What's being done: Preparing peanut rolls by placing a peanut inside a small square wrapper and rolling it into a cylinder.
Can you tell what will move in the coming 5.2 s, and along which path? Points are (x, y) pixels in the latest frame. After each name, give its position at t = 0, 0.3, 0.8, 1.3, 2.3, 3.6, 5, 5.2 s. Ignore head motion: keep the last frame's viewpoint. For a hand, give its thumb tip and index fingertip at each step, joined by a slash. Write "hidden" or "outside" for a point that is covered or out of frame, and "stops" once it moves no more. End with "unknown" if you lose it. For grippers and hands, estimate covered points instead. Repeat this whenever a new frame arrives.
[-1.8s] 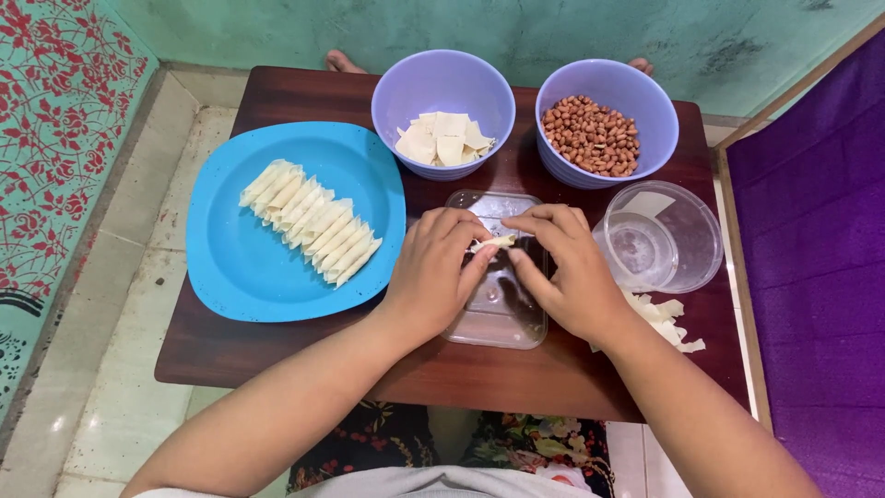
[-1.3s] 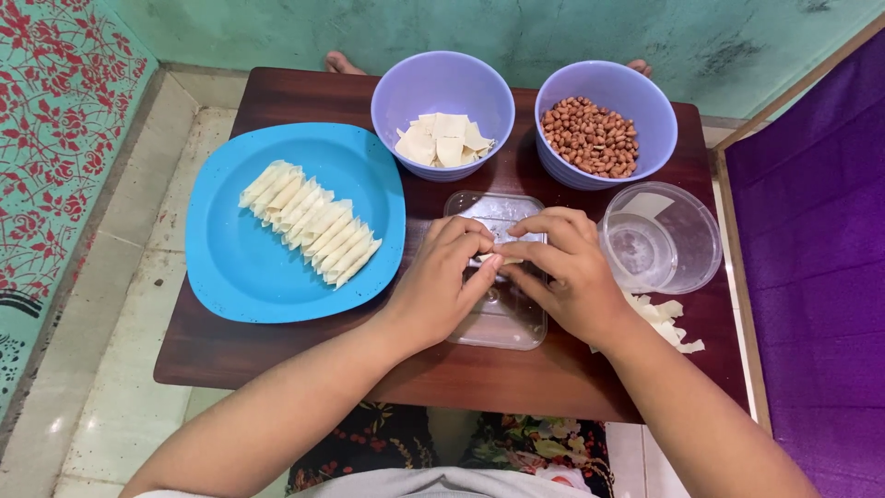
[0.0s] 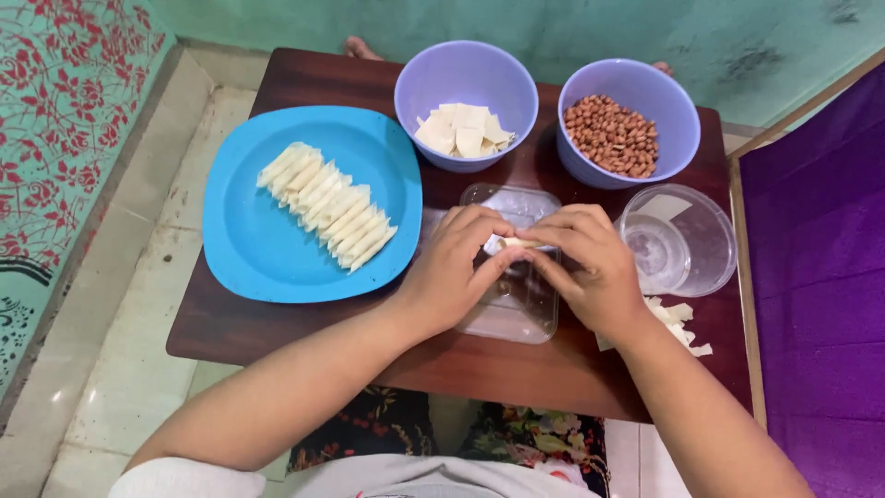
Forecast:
cream peanut roll: (516, 243) (519, 248) (489, 256) (252, 166) (262, 159) (258, 168) stops
purple bowl of square wrappers: (466, 105) (466, 105) (466, 105) (466, 105) (466, 105) (468, 135) stops
left hand: (521, 254)/(512, 241) (518, 256)/(508, 245) (482, 269)/(476, 258) (237, 179)/(229, 178) (245, 175)/(236, 176) (420, 187)/(421, 156) (435, 195)/(432, 189) (431, 203)/(435, 187)
right hand: (525, 248)/(523, 233) (524, 259)/(523, 243) (500, 274)/(489, 248) (256, 182)/(243, 165) (274, 168)/(253, 147) (486, 192)/(463, 184) (476, 174)/(471, 129) (468, 180)/(447, 141)

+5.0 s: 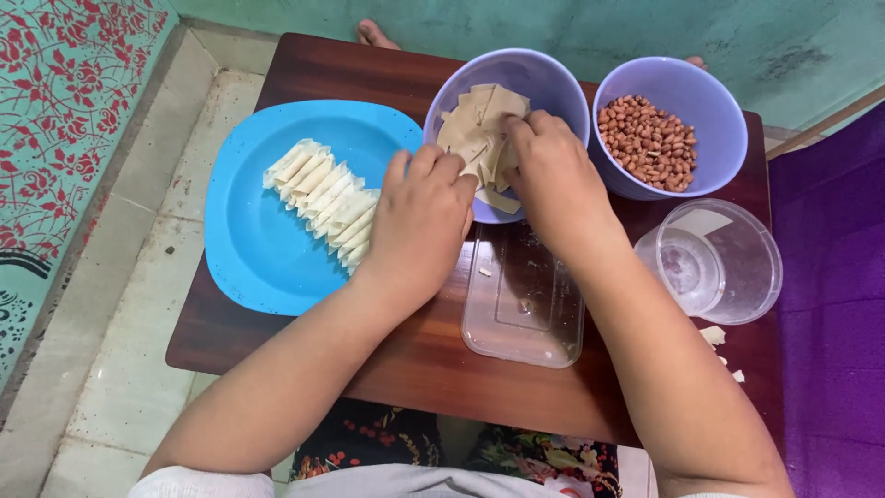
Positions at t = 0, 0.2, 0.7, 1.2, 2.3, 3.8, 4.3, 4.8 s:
small square cream wrapper: hidden hidden (489, 164) (490, 163) (506, 134) (528, 281) stops
purple bowl of square wrappers: (506, 133) (500, 137) (499, 135) (499, 132) (490, 102) stops
left hand: (470, 194)/(468, 188) (465, 202)/(470, 186) (491, 186)/(473, 170) (480, 165)/(479, 166) (485, 174)/(490, 134) (520, 281)/(516, 265) (513, 291)/(513, 271) (521, 294)/(520, 279)
right hand: (512, 173)/(511, 126) (505, 180)/(486, 137) (501, 160)/(491, 111) (507, 160)/(489, 112) (524, 127)/(511, 82) (550, 289)/(545, 269) (546, 307)/(544, 277) (542, 305)/(539, 281)

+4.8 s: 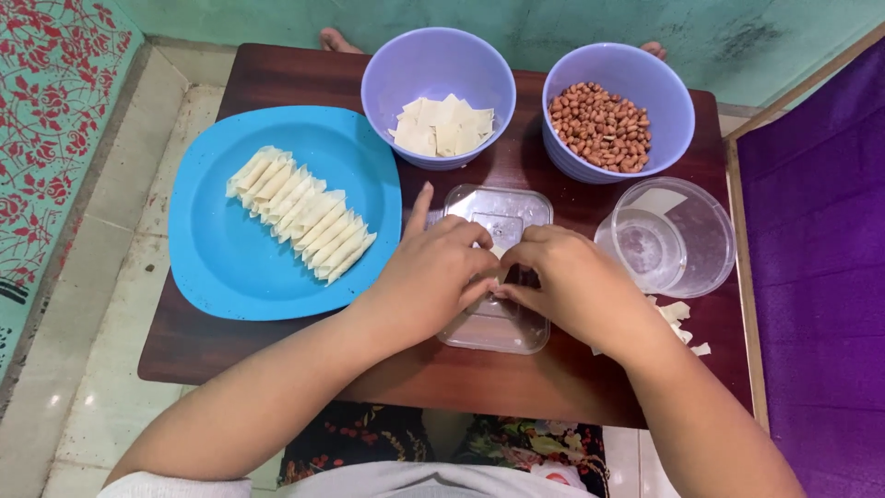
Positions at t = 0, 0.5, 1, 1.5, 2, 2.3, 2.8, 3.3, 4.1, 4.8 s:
left hand: (491, 287)/(490, 272) (541, 215)/(533, 206) (580, 103)/(576, 100) (595, 90)/(601, 97) (478, 276)/(479, 270) (476, 282)/(480, 273) (478, 283)/(481, 277) (478, 287)/(481, 280) (479, 281)/(484, 276) (483, 287)/(485, 276)
right hand: (512, 296)/(508, 273) (685, 163)/(667, 139) (607, 113)/(609, 112) (640, 118)/(629, 88) (516, 280)/(509, 261) (497, 291)/(488, 277) (496, 285)/(493, 277) (500, 294)/(499, 284) (494, 287)/(503, 280) (498, 277)/(509, 279)

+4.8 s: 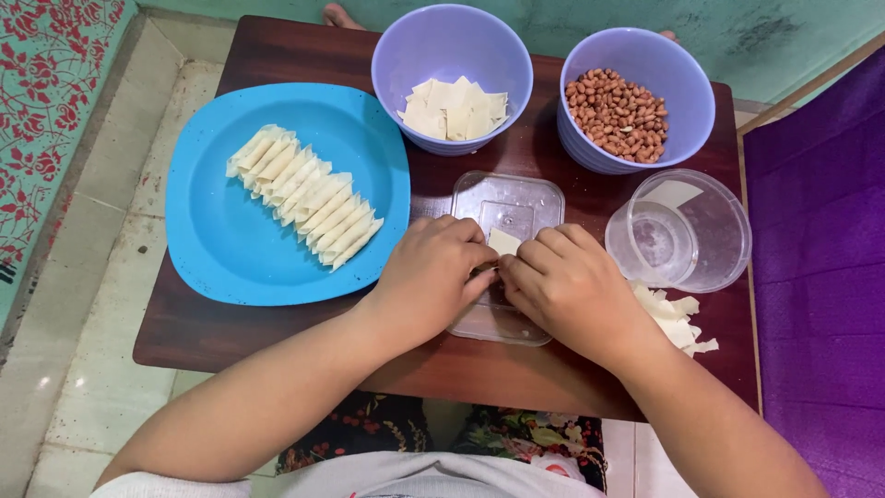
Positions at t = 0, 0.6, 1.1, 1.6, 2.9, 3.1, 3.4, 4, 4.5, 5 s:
left hand: (490, 274)/(492, 264) (494, 266)/(493, 265) (494, 262)/(484, 265) (496, 260)/(486, 263) (498, 270)/(491, 259) (501, 264)/(494, 251) stops
right hand: (508, 264)/(518, 267) (513, 272)/(507, 267) (513, 270)/(507, 265) (512, 284)/(510, 268) (513, 270)/(513, 257) (512, 270)/(514, 258) (518, 262)/(514, 251) (665, 223)/(654, 237) (598, 226)/(568, 216) (547, 256)/(524, 261)

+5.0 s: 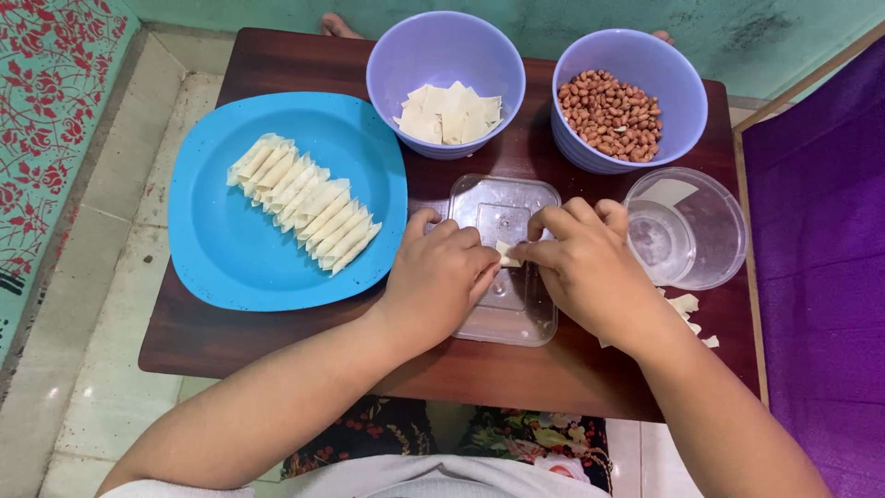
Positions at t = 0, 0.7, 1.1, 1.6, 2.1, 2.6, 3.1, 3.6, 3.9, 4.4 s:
small square cream wrapper: (506, 255) (508, 257) (504, 254) (503, 251) (504, 246) (503, 242) (504, 234) (506, 235) (515, 234) (519, 237)
left hand: (497, 262)/(496, 258) (497, 257)/(493, 253) (498, 256)/(492, 255) (501, 260)/(495, 250) (501, 248)/(493, 244) (499, 246)/(494, 240) (510, 241)/(506, 227) (518, 247)/(512, 237) stops
right hand: (545, 257)/(523, 262) (510, 270)/(508, 248) (511, 268)/(512, 254) (516, 259)/(516, 251) (519, 260)/(515, 246) (517, 256)/(514, 242) (521, 238)/(508, 231) (517, 240)/(506, 224) (519, 243)/(517, 218) (521, 245)/(515, 230)

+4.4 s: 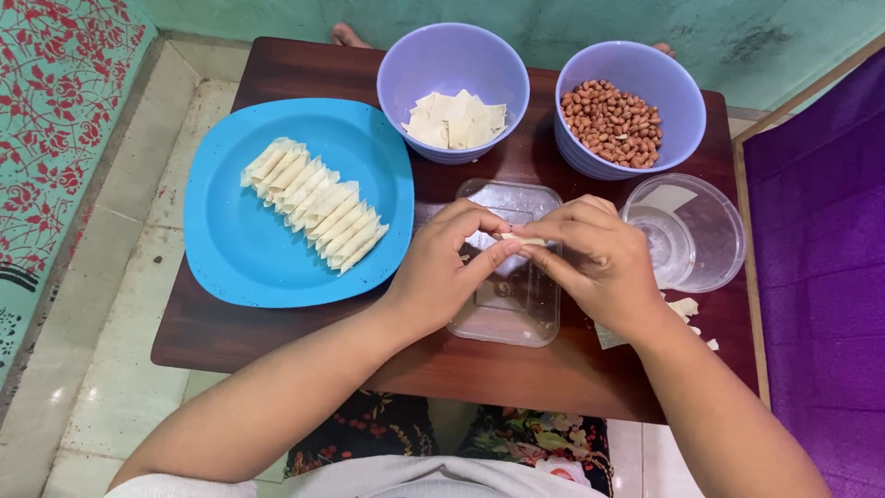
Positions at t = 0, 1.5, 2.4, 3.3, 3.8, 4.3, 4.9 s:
small square cream wrapper: (523, 239) (243, 135) (242, 164) (247, 159) (249, 161) (249, 156) (246, 163)
left hand: (518, 244)/(511, 237) (235, 154)/(226, 147) (235, 164)/(230, 164) (234, 156)/(235, 163) (240, 161)/(237, 163) (239, 153)/(237, 151) (383, 191)/(386, 184)
right hand: (524, 247)/(519, 232) (255, 143)/(243, 132) (256, 158)/(258, 155) (263, 151)/(260, 155) (260, 152)/(260, 157) (258, 138)/(261, 144) (449, 178)/(453, 178)

